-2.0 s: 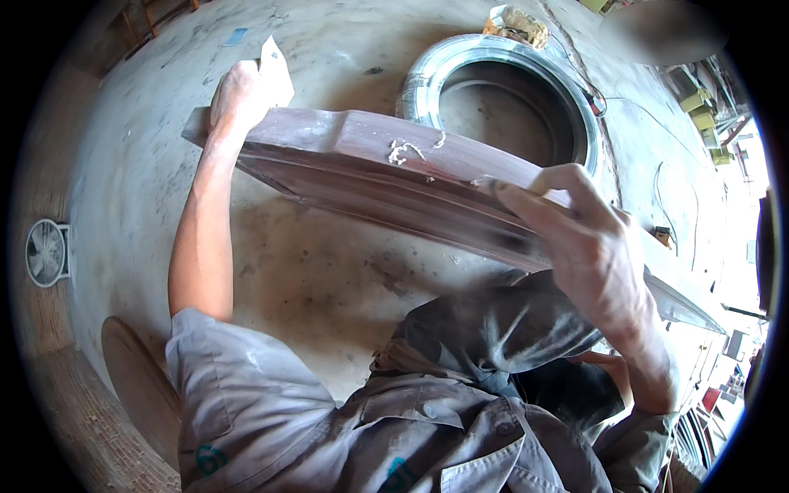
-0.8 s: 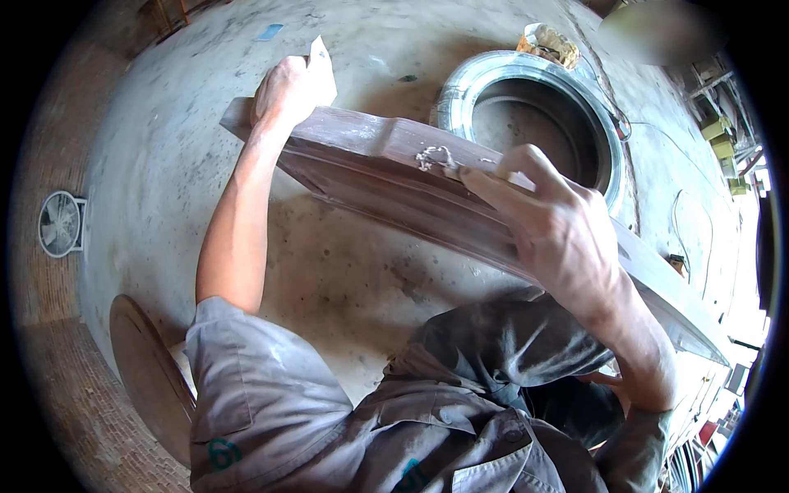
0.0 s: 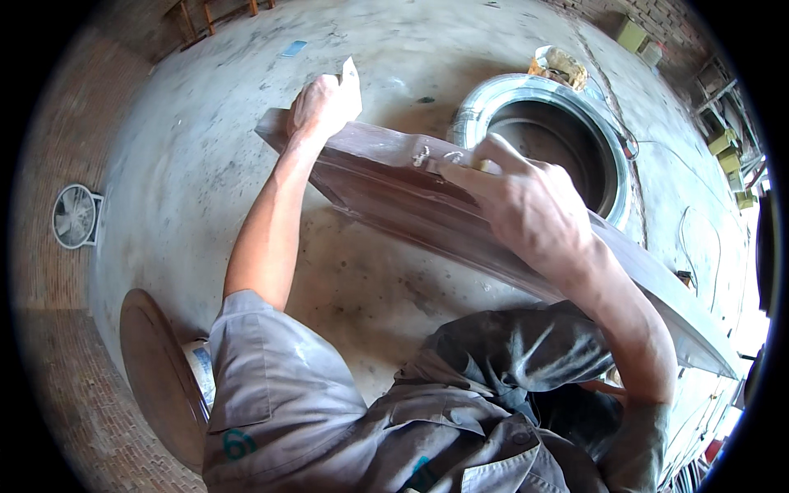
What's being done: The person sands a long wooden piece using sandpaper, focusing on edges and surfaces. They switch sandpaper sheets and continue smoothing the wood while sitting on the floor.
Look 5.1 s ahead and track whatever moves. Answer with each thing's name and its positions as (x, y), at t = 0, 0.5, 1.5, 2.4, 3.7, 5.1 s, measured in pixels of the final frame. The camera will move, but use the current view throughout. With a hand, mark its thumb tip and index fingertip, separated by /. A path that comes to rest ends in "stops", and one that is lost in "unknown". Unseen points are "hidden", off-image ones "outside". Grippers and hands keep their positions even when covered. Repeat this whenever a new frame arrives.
long dark wooden panel: (469, 212) (499, 225) (510, 229) (547, 242) (482, 220) (458, 203)
small metal scraper: (454, 166) (611, 179) (629, 182) (625, 183) (617, 184) (422, 144)
folded beige sandpaper sheet: (350, 89) (312, 70) (396, 165) (454, 177) (573, 249) (297, 88)
left hand: (352, 67)/(342, 96) (317, 59)/(323, 61) (454, 181)/(443, 155) (499, 211)/(498, 188) (549, 245)/(556, 218) (295, 89)/(292, 101)
right hand: (486, 190)/(451, 168) (626, 198)/(622, 169) (641, 203)/(637, 185) (636, 203)/(632, 188) (631, 204)/(626, 191) (469, 161)/(426, 142)

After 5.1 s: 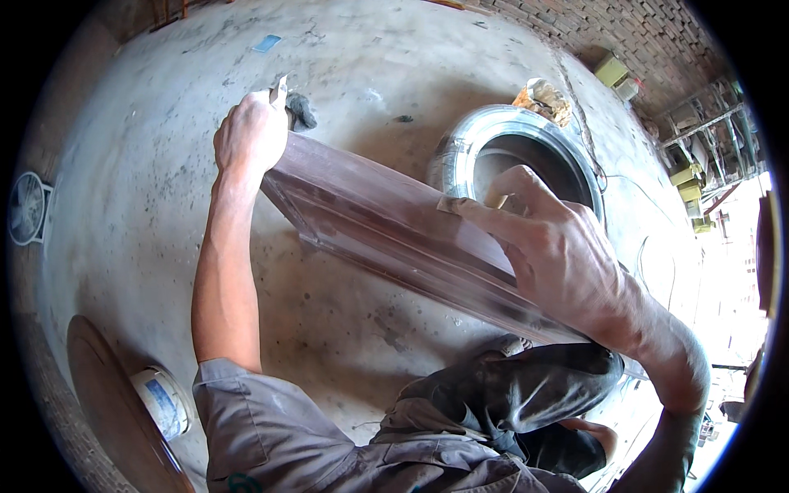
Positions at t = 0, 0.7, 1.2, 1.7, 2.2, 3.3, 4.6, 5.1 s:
long dark wooden panel: (456, 253) (452, 253) (443, 246) (446, 249) (438, 247) (436, 245) (430, 256) (428, 262)
small metal scraper: (459, 206) (461, 203) (418, 186) (422, 188) (406, 182) (407, 182) (350, 155) (329, 145)
right hand: (510, 234)/(467, 206) (509, 233)/(478, 210) (477, 219)/(436, 191) (487, 223)/(450, 194) (470, 217)/(419, 188) (461, 212)/(421, 188) (411, 183)/(370, 158) (384, 162)/(350, 149)

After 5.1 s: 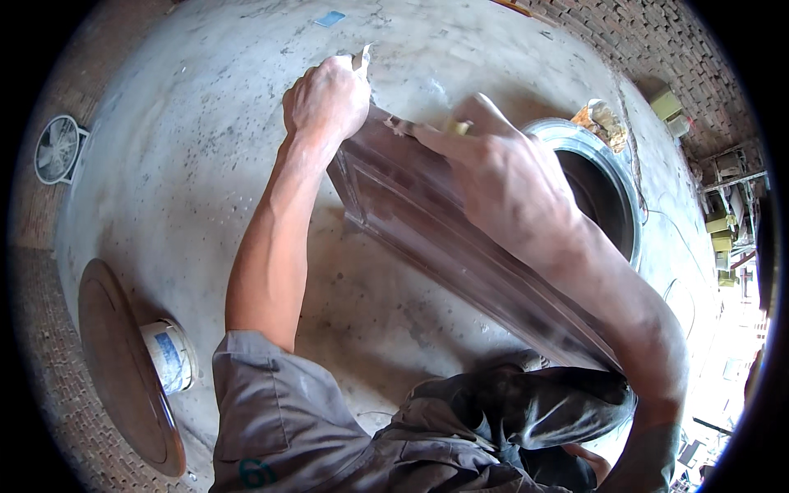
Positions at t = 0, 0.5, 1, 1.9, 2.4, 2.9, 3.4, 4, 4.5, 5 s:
long dark wooden panel: (481, 265) (519, 267) (523, 265) (531, 270) (526, 271) (526, 268) (516, 274) (521, 276) stops
small metal scraper: (412, 128) (663, 258) hidden hidden hidden (668, 303) stops
folded beige sandpaper sheet: (362, 60) (346, 46) (310, 105) (307, 106) (312, 103) (370, 124) (341, 113) (423, 137) (472, 200) (476, 176)
left hand: (363, 63)/(350, 79) (350, 51)/(347, 57) (370, 118)/(369, 117) (346, 108)/(334, 107) (359, 106)/(344, 110) (401, 113)/(381, 111) (406, 150)/(412, 128) (454, 180)/(460, 157) (489, 229)/(491, 197) (485, 194)/(484, 171)
right hand: (466, 157)/(433, 137) (662, 282)/(670, 250) (673, 312)/(675, 291) (673, 312)/(668, 299) (673, 312)/(667, 301) (673, 313)/(667, 303) (672, 311)/(665, 301) (671, 309)/(663, 305) (672, 311)/(663, 307) (674, 309)/(664, 311)

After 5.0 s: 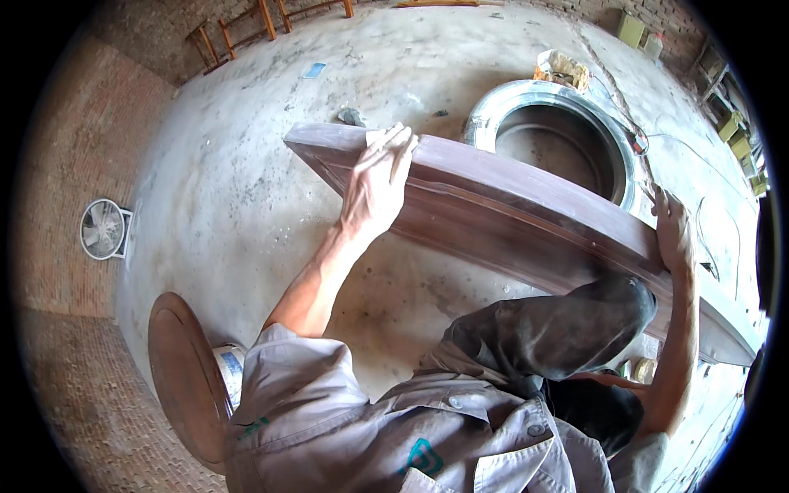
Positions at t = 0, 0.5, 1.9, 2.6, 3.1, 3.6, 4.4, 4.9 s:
small metal scraper: (648, 192) (647, 193) (649, 193) (644, 192) (644, 194) (646, 195) (645, 192) (630, 180)
folded beige sandpaper sheet: (385, 137) (337, 141) (374, 155) (362, 141) (376, 159) (416, 140) (401, 163) (589, 236)
left hand: (390, 144)/(394, 132) (360, 155)/(365, 141) (379, 159)/(387, 153) (384, 155)/(391, 140) (385, 158)/(392, 148) (461, 155)/(459, 144) (447, 179)/(443, 163) (578, 238)/(583, 215)

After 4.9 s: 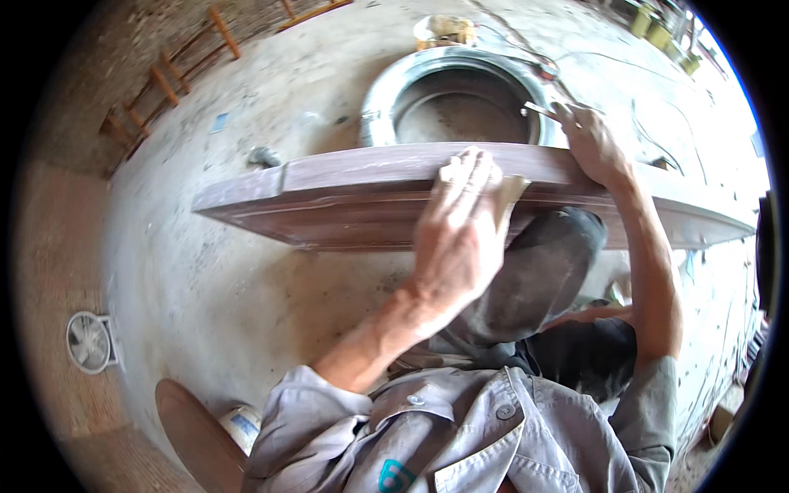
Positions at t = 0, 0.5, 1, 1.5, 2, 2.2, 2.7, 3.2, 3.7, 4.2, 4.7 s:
long dark wooden panel: (425, 197) (601, 193) (537, 193) (607, 190) (607, 190) (607, 190) (607, 190) (568, 191) (556, 187) (531, 191) (616, 204)
small metal scraper: (539, 110) (610, 93) hidden hidden hidden hidden hidden hidden hidden hidden hidden
folded beige sandpaper sheet: (499, 187) (528, 167) (605, 197) (488, 163) (515, 259) (479, 230) (545, 330) (641, 236) (654, 231) (551, 225) (685, 299)
small yellow sanding pad: hidden hidden hidden hidden (601, 159) (549, 150) (613, 167) (660, 185) (674, 193) (597, 176) hidden
left hand: (487, 194)/(485, 168) (543, 184)/(544, 157) (601, 198)/(608, 174) (510, 197)/(525, 174) (537, 246)/(526, 232) (490, 218)/(484, 210) (581, 316)/(569, 302) (498, 141)/(459, 149) (496, 142)/(452, 164) (487, 138)/(463, 149) (444, 109)/(401, 124)
right hand: (566, 115)/(570, 122) (609, 121)/(609, 116) (609, 331)/(608, 330) (597, 341)/(596, 337) (577, 218)/(593, 176) (540, 211)/(554, 163) (595, 318)/(569, 292) (662, 233)/(658, 189) (653, 242)/(660, 194) (582, 234)/(588, 184) (684, 309)/(685, 304)

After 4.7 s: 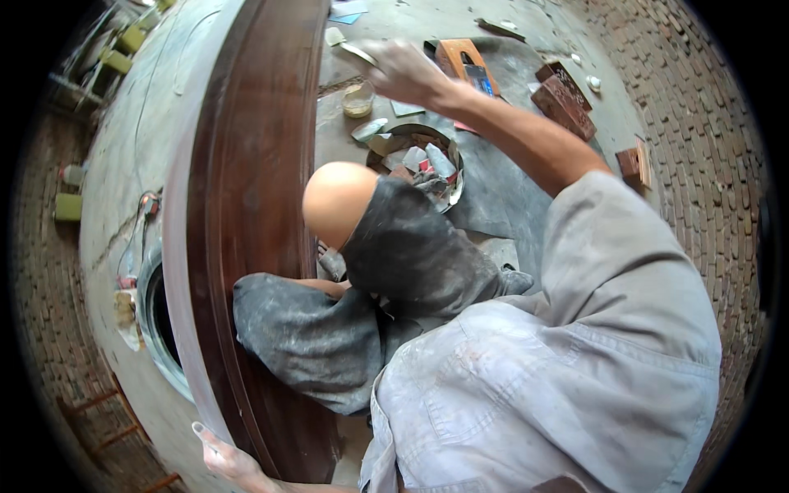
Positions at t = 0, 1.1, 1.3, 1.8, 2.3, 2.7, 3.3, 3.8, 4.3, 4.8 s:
long dark wooden panel: (247, 185) (241, 179) (212, 267) (232, 135) (242, 101) (233, 107) (206, 177) (216, 151) (218, 158) (303, 106)
folded beige sandpaper sheet: (357, 54) hidden hidden (384, 144) (384, 144) (384, 144) (384, 144) (384, 144) (384, 144) hidden
gray sandpaper piece: hidden (448, 201) (446, 176) (420, 194) (400, 199) (406, 204) (406, 204) (406, 204) (406, 204) hidden
pale blue-white sandpaper piece: hidden hidden hidden (577, 187) (577, 187) (577, 187) (577, 187) (577, 187) (540, 183) (418, 137)
left hand: (194, 423)/(215, 435) (192, 420)/(190, 414) (219, 417)/(194, 406) (220, 420)/(202, 417) (201, 386)/(187, 382) (190, 393)/(182, 386) (186, 436)/(188, 424) (183, 431)/(182, 420) (186, 429)/(183, 419) (357, 213)/(280, 171)
right hand: (357, 72)/(353, 67) (458, 188)/(461, 199) (456, 190)/(455, 197) (433, 185)/(435, 189) (439, 203)/(439, 201) (567, 220)/(573, 213) (576, 197)/(569, 199) (556, 199)/(555, 200) (552, 188)/(549, 190) (444, 130)/(429, 118)

